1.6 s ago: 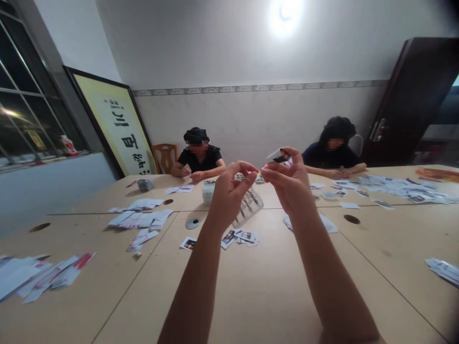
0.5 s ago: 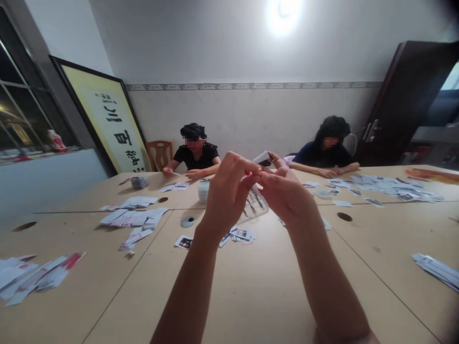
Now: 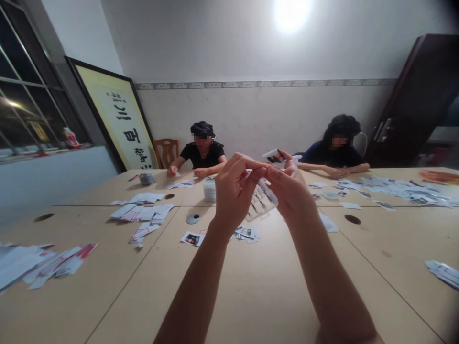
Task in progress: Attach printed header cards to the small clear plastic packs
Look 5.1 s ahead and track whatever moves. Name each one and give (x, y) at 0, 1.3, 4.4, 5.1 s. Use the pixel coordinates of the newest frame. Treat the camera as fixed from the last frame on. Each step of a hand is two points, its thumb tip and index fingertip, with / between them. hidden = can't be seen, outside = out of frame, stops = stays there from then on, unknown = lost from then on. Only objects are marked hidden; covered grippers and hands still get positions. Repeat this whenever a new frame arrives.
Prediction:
small clear plastic pack: (261, 200) (278, 200) (281, 202) (266, 174)
black printed header label: (273, 157) (315, 143) (291, 139) (289, 143)
left hand: (269, 166)/(267, 174) (167, 149)/(161, 155) (286, 211)/(278, 170) (275, 185)/(260, 183)
right hand: (264, 167)/(279, 152) (295, 151)/(323, 141) (276, 163)/(287, 136) (280, 147)/(288, 142)

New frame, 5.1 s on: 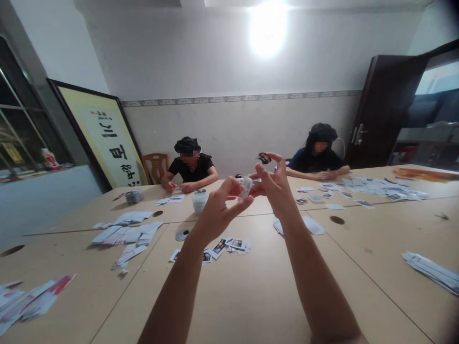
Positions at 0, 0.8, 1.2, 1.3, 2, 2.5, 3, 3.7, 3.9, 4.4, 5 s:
small clear plastic pack: (245, 187) (243, 180) (238, 185) (238, 186) (232, 186) (235, 184) (228, 195) (229, 187) (235, 190) (240, 196) (242, 204)
black printed header label: (264, 158) (266, 156) (261, 160) (261, 161) (243, 163) (249, 165) (246, 162) (249, 183) (249, 183) (249, 189) (251, 198)
left hand: (254, 197)/(241, 197) (237, 190)/(240, 186) (231, 190)/(233, 190) (232, 190)/(234, 189) (226, 185)/(226, 176) (239, 189)/(238, 177) (232, 193)/(230, 179) (238, 185)/(220, 176) (237, 182)/(224, 179) (236, 185)/(230, 184) (230, 190)/(230, 192)
right hand: (254, 163)/(265, 156) (234, 184)/(268, 154) (230, 184)/(262, 158) (231, 184)/(262, 159) (240, 182)/(247, 158) (237, 183)/(253, 161) (236, 190)/(247, 158) (241, 183)/(245, 182) (240, 181)/(248, 182) (239, 187)/(248, 186) (244, 196)/(249, 193)

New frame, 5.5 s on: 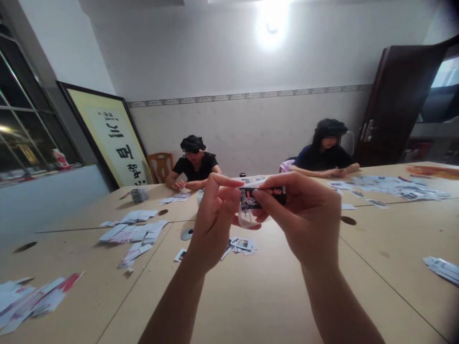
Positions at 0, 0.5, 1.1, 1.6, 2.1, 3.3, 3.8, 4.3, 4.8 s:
small clear plastic pack: (251, 203) (251, 203) (252, 203) (251, 202) (252, 202) (251, 199) (252, 196) stops
black printed header label: (262, 197) (262, 196) (262, 196) (262, 196) (262, 196) (260, 193) (261, 189) (259, 187) (255, 187)
left hand: (237, 190)/(242, 190) (237, 191)/(240, 189) (238, 190)/(241, 190) (240, 190)/(239, 191) (239, 188)/(240, 191) (252, 196)/(240, 191) (256, 201)/(244, 190) (246, 193)/(240, 190) (242, 189)/(235, 189)
right hand: (255, 194)/(260, 189) (255, 193)/(259, 189) (255, 193)/(261, 190) (254, 194)/(261, 192) (254, 194)/(262, 193) (253, 190)/(260, 191) (254, 187)/(262, 187) (248, 185)/(257, 184) (247, 184)/(261, 181)

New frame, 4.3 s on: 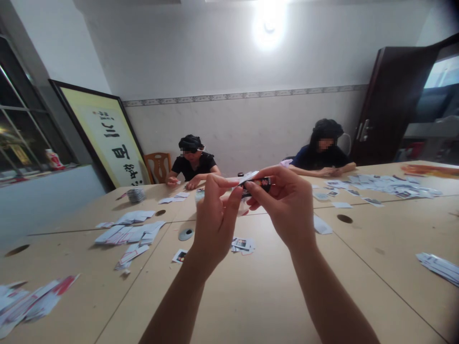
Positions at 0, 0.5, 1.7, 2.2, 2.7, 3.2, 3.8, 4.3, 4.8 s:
small clear plastic pack: (248, 192) (245, 193) (246, 198) (247, 199) (247, 199) (247, 196) (237, 191) (226, 197) (223, 191)
black printed header label: (255, 185) (251, 186) (247, 186) (249, 187) (248, 187) (244, 184) (236, 180) (228, 186) (224, 181)
left hand: (242, 191)/(236, 189) (238, 187)/(231, 188) (235, 187)/(227, 188) (237, 188)/(228, 190) (236, 190)/(228, 192) (226, 182)/(220, 184) (234, 187)/(216, 178) (221, 187)/(211, 179) (218, 183)/(208, 175)
right hand: (244, 184)/(253, 183) (243, 183)/(258, 180) (258, 175)/(271, 179) (258, 177)/(272, 180) (257, 177)/(270, 182) (254, 175)/(269, 177) (246, 177)/(255, 190) (236, 181)/(246, 197) (232, 189)/(241, 190)

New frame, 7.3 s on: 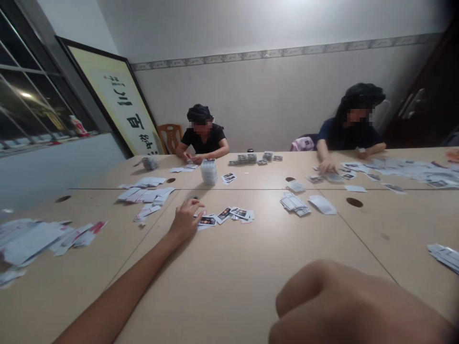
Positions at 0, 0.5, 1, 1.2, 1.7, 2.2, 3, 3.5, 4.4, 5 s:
black printed header card on white backing: (181, 220) (181, 220) (181, 220) (181, 220) (181, 220) (181, 225) (176, 227) (174, 228) (174, 225) (164, 216)
black printed header card on white backing: (224, 214) (224, 214) (224, 214) (224, 214) (224, 214) (224, 214) (224, 214) (219, 217) (227, 228) hidden
small pile of printed header cards: (242, 215) (242, 215) (243, 220) (241, 222) (240, 221) (242, 225) (241, 225) (220, 220) (226, 231) (193, 225)
left hand: (201, 211)/(203, 208) (239, 215)/(243, 203) (246, 224)/(244, 216) (244, 225)/(243, 216) (232, 210)/(234, 205) (198, 226)/(198, 211) (184, 227)/(186, 220) (185, 223)/(181, 224) (184, 219)/(183, 216) (176, 206)/(176, 206)

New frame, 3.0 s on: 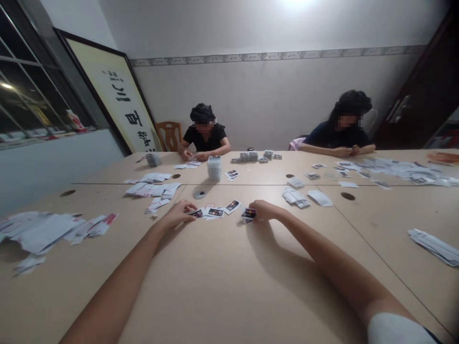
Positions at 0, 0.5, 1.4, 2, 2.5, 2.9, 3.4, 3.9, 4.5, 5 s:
black printed header card on white backing: (196, 213) (195, 213) (193, 212) (185, 204) (210, 182) (241, 145) (246, 143) (247, 146) stops
black printed header card on white backing: (232, 205) (229, 209) (236, 218) hidden hidden hidden hidden hidden hidden hidden
small pile of printed header cards: (248, 215) (230, 210) (235, 220) (207, 214) (211, 210) stops
left hand: (196, 218)/(196, 211) (196, 214)/(191, 215) (194, 211)/(193, 208) (187, 199)/(186, 199) (214, 187)/(212, 174) (235, 159)/(231, 134) (243, 162)/(241, 169) (242, 172)/(243, 178) (244, 174)/(247, 183) (243, 176)/(242, 185)
right hand: (250, 219)/(250, 215) (229, 212)/(228, 207) (239, 219)/(239, 215) (209, 211)/(210, 204) (225, 179)/(230, 187) (253, 152)/(258, 161) (255, 157)/(261, 167) (255, 157)/(263, 168) (257, 155)/(263, 165) (259, 156)/(263, 164)

